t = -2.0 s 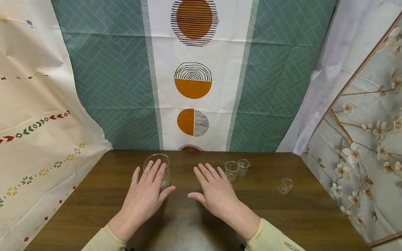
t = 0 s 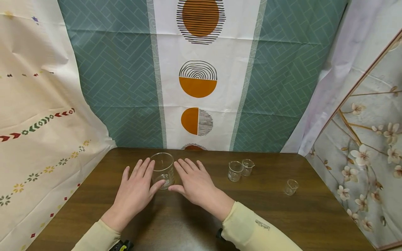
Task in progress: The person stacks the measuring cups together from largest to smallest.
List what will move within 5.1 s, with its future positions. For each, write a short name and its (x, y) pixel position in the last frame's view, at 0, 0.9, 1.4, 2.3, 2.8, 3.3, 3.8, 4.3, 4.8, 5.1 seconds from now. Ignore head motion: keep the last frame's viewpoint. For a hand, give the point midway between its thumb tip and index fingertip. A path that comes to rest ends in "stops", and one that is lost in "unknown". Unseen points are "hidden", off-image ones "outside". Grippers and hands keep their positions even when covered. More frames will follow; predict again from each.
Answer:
large glass beaker: (163, 170) (162, 170) (164, 170) (170, 172) (174, 173) (178, 174) (182, 175) (187, 176) (192, 178) (194, 179)
left hand: (156, 172) (155, 173) (156, 173) (162, 174) (166, 175) (171, 176) (175, 177) (180, 178) (185, 179) unknown
right hand: (170, 175) (166, 174) (168, 176) (175, 177) (179, 178) (184, 179) (188, 181) (193, 182) (198, 185) (200, 186)

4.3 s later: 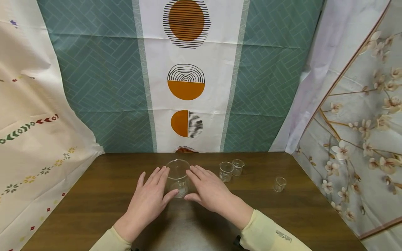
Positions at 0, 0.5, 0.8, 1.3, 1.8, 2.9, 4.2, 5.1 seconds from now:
large glass beaker: (178, 178) (183, 180) (185, 181) (188, 182) (190, 185) (191, 186) (192, 186) (192, 190)
right hand: (184, 184) (189, 186) (191, 187) (194, 189) (196, 193) (209, 180) (220, 172) (223, 168)

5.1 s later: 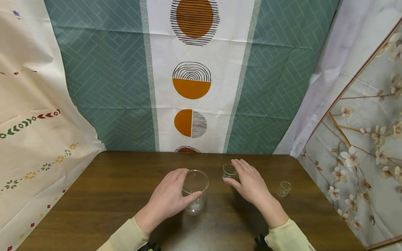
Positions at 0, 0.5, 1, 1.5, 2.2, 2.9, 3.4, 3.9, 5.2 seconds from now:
large glass beaker: (195, 192) (195, 196) (195, 198) stops
left hand: (192, 183) (192, 187) (192, 189) stops

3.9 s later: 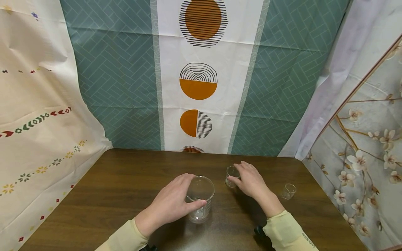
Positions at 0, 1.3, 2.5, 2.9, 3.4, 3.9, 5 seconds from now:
medium glass beaker: (232, 176) (231, 178) (228, 174) (226, 173) (224, 173) (223, 173) (215, 176)
right hand: (230, 172) (229, 174) (225, 170) (223, 169) (221, 169) (219, 169) (213, 172)

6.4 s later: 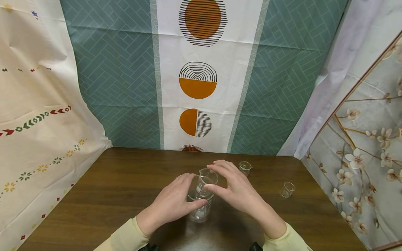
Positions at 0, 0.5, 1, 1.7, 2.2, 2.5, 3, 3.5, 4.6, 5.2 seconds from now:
medium glass beaker: (207, 182) (206, 183) (206, 185) (205, 187) (204, 188) (204, 188) (204, 189) (203, 189) (201, 192) (200, 193)
right hand: (204, 178) (204, 179) (203, 181) (201, 183) (201, 184) (201, 185) (201, 186) (200, 186) stops

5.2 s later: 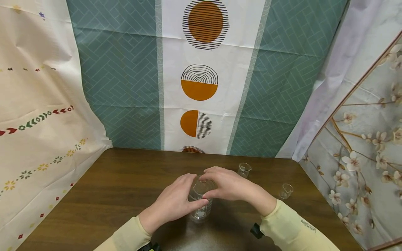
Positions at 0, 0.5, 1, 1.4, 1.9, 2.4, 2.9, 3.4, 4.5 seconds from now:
medium glass beaker: (202, 193) (202, 195) (201, 199) (201, 201) (201, 203) (201, 204) stops

